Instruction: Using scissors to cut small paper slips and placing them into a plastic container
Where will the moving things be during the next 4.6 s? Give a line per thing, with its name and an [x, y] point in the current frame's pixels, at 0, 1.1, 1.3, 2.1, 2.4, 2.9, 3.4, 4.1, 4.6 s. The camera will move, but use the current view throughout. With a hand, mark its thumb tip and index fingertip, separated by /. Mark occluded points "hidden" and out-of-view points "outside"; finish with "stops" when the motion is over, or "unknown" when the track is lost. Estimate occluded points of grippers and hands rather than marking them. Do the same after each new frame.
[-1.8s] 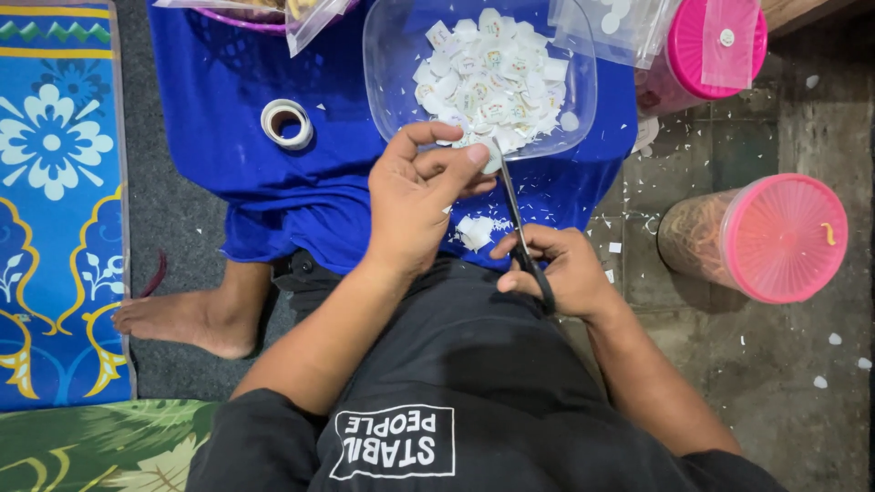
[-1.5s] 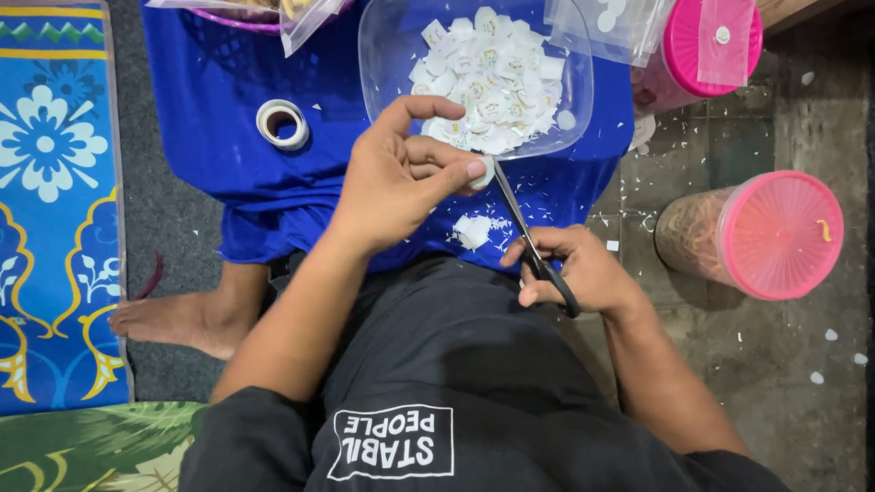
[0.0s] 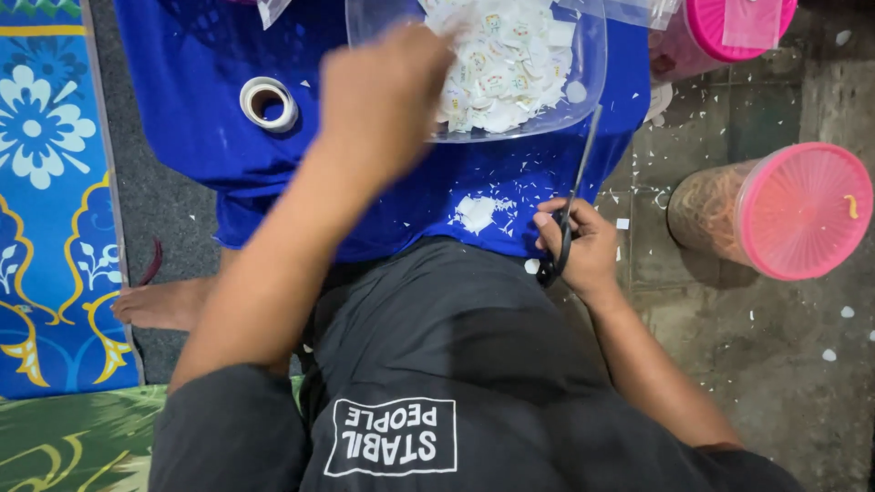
black-handled scissors: [570, 208] [566, 207] [566, 203] [542, 184] [580, 156] [582, 145] [560, 150] [530, 192] [528, 204]
small white paper slip: hidden [495, 186] [488, 187] [488, 143] [504, 161] [514, 163] [509, 175] [485, 149] [476, 176]
left hand: [433, 81]/[448, 63] [481, 193]/[490, 191] [480, 197]/[483, 187] [476, 147]/[485, 143] [489, 163]/[499, 156] [497, 172]/[504, 158] [495, 181]/[501, 174] [474, 149]/[472, 148] [487, 188]/[476, 171]
right hand: [541, 220]/[544, 211] [533, 217]/[536, 208] [530, 216]/[532, 207] [508, 208]/[511, 196] [528, 179]/[534, 162] [529, 167]/[536, 153] [516, 177]/[525, 169] [499, 238]/[505, 206] [501, 246]/[509, 217]

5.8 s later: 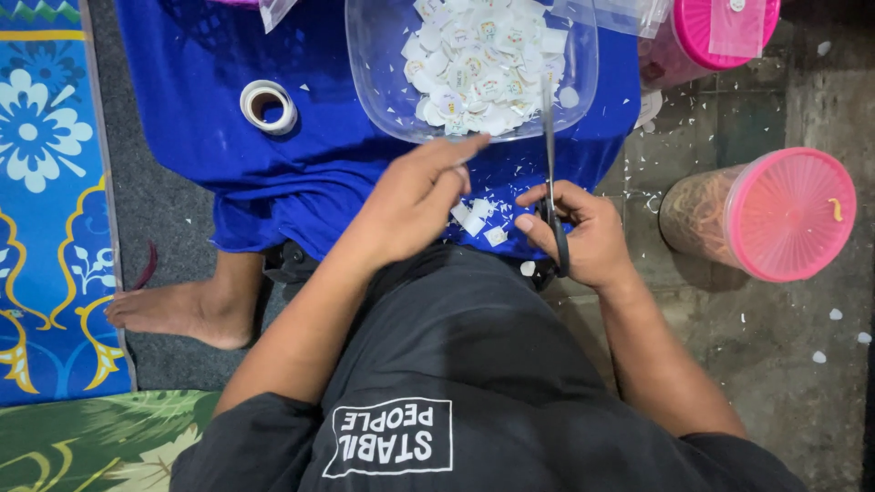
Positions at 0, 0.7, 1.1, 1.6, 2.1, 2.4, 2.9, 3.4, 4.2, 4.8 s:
black-handled scissors: [551, 194] [538, 175] [551, 178] [553, 175] [553, 175] [548, 175] [501, 215] [490, 214] [503, 206] [503, 207]
small white paper slip: hidden [500, 192] [500, 196] [503, 198] [503, 192] [497, 186] [452, 140] [440, 127] [463, 118] [463, 121]
left hand: [452, 174]/[485, 141] [482, 210]/[514, 156] [489, 205]/[516, 161] [494, 206]/[508, 208] [488, 202]/[496, 201] [487, 195]/[488, 192] [451, 148]/[459, 138] [432, 126]/[441, 101] [448, 127]/[445, 97] [449, 130]/[446, 104]
right hand: [522, 221]/[524, 202] [506, 196]/[507, 183] [509, 203]/[514, 197] [513, 200]/[515, 188] [512, 199]/[517, 197] [512, 202]/[514, 198] [484, 245]/[486, 230] [479, 251]/[480, 234] [481, 256]/[481, 230] [483, 262]/[482, 235]

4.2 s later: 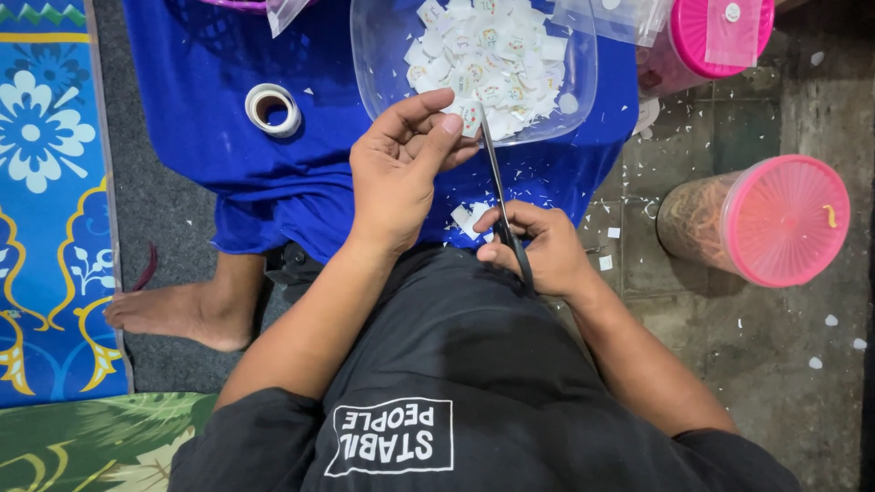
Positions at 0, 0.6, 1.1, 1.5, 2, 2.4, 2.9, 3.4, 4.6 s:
left hand: [450, 129]/[448, 99] [451, 131]/[448, 107] [448, 129]/[441, 108] [447, 132]/[447, 111] [455, 129]/[451, 107] [455, 128]/[451, 109] [452, 129]/[438, 115] [454, 132]/[456, 110] [450, 130]/[446, 118]
right hand: [480, 257]/[480, 232] [482, 263]/[481, 236] [480, 255]/[481, 234] [480, 258]/[481, 235] [490, 269]/[489, 239] [488, 269]/[485, 240] [483, 267]/[483, 240] [490, 274]/[486, 242] [488, 273]/[487, 245]

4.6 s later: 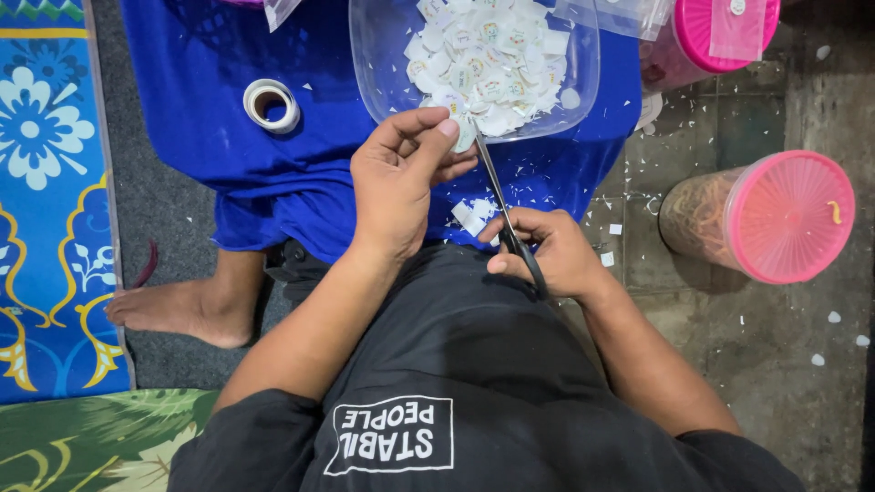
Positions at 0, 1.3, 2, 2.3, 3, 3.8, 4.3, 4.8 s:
black-handled scissors: [505, 215] [502, 212] [504, 218] [503, 221] [569, 190] [552, 215] [528, 235] [514, 237]
left hand: [449, 126]/[445, 114] [455, 133]/[444, 104] [457, 137]/[440, 99] [458, 138]/[437, 104] [455, 119]/[463, 99] [457, 213]/[459, 213] [487, 181]/[490, 174] [484, 179]/[490, 180]
right hand: [488, 271]/[488, 242] [486, 265]/[486, 239] [494, 276]/[489, 244] [490, 275]/[488, 249] [532, 219]/[534, 203] [520, 229]/[520, 221] [499, 315]/[496, 254] [479, 312]/[478, 261]

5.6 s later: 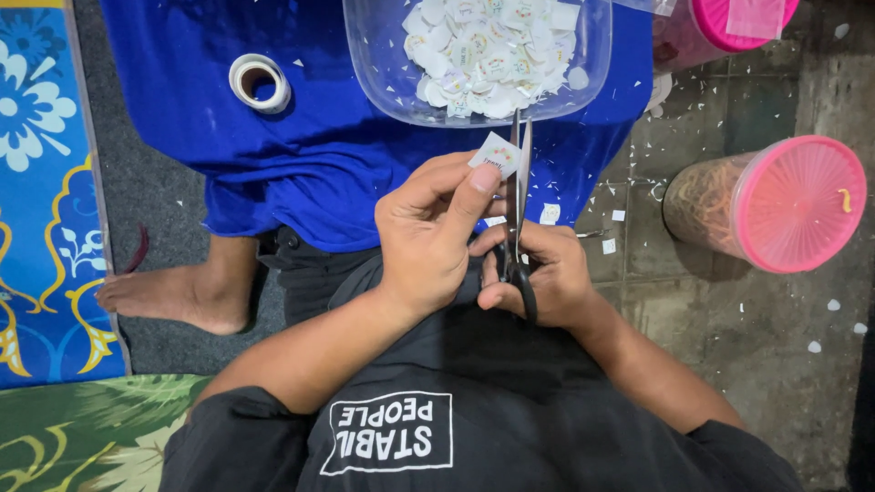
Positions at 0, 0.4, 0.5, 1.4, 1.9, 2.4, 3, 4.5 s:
small white paper slip: [496, 156] [495, 158] [495, 159] [492, 175] [494, 186] [492, 189] [493, 186] [489, 194]
left hand: [489, 177]/[493, 168] [488, 177]/[493, 172] [487, 178]/[492, 172] [491, 182]/[482, 161] [491, 189]/[484, 167] [490, 192]/[484, 169] [491, 187]/[483, 165] [482, 203]/[459, 155]
right hand: [477, 306]/[479, 255] [477, 308]/[480, 255] [477, 308]/[480, 257] [501, 314]/[497, 261] [505, 322]/[499, 265] [504, 325]/[499, 268] [501, 322]/[496, 266] [507, 319]/[507, 273]

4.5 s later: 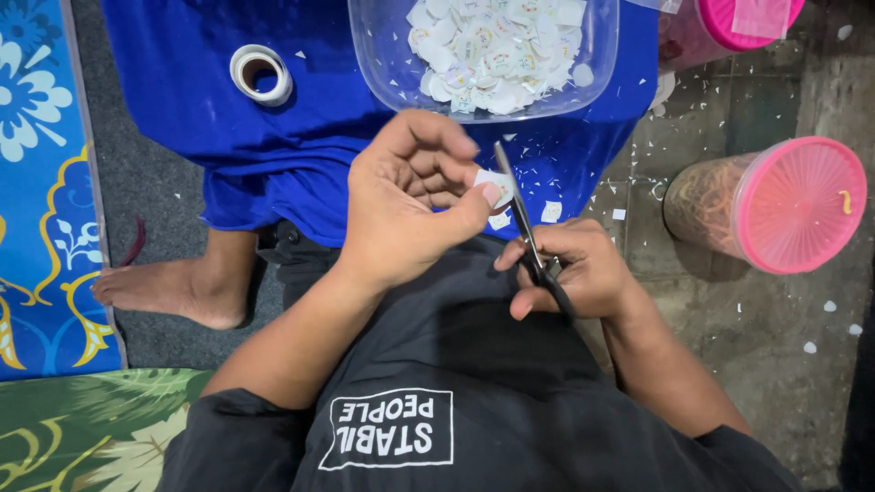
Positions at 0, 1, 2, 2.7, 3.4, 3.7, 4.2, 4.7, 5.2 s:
small white paper slip: [494, 189] [494, 166] [491, 181] [491, 187] [501, 171] [495, 173] [491, 189] [494, 177] [491, 176]
left hand: [487, 197]/[464, 149] [494, 181]/[472, 146] [491, 195]/[464, 153] [487, 200]/[459, 180] [485, 175]/[485, 142] [480, 176]/[477, 122] [480, 185]/[479, 118] [491, 190]/[486, 166] [482, 183]/[477, 169]

